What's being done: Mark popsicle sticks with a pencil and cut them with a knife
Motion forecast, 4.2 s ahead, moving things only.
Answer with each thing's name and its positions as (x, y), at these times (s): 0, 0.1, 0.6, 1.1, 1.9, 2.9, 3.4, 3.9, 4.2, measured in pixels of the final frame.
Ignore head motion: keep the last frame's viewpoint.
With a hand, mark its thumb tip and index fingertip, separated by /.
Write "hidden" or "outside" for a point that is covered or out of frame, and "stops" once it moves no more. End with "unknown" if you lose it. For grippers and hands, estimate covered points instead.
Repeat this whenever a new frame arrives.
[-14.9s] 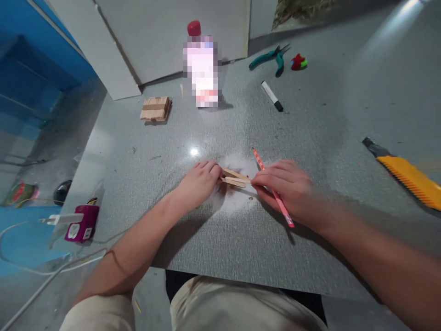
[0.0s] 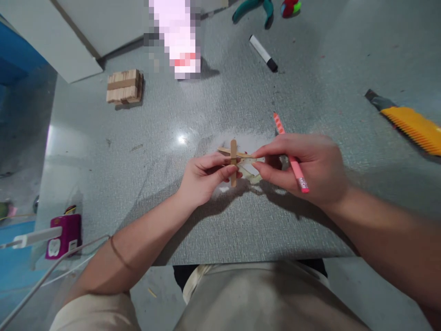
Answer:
pink-orange pencil: (290, 153) (290, 153) (290, 153) (290, 153) (288, 153) (295, 144) (255, 152) (251, 152) (261, 145)
clear plastic set square: (250, 168) (250, 168) (250, 168) (250, 169) (249, 168) (256, 155) (234, 176) (234, 180) (231, 178)
wooden popsicle stick: (234, 163) (233, 163) (233, 162) (233, 162) (233, 162) (212, 151) (185, 158) stops
wooden popsicle stick: (225, 168) (225, 168) (225, 168) (225, 168) (225, 168) (225, 168) (225, 168) (221, 164) (220, 160)
left hand: (247, 169)/(239, 169) (247, 168)/(239, 169) (246, 168)/(240, 170) (246, 166)/(240, 169) (245, 166)/(239, 167) (220, 152)/(217, 155) (187, 159)/(183, 146) (233, 201)/(226, 177) (234, 203)/(222, 176)
right hand: (252, 161)/(250, 168) (252, 161)/(250, 168) (252, 162)/(250, 168) (251, 162)/(249, 167) (251, 161)/(250, 166) (258, 149)/(254, 152) (226, 188)/(225, 170) (219, 196)/(222, 173) (227, 184)/(229, 169)

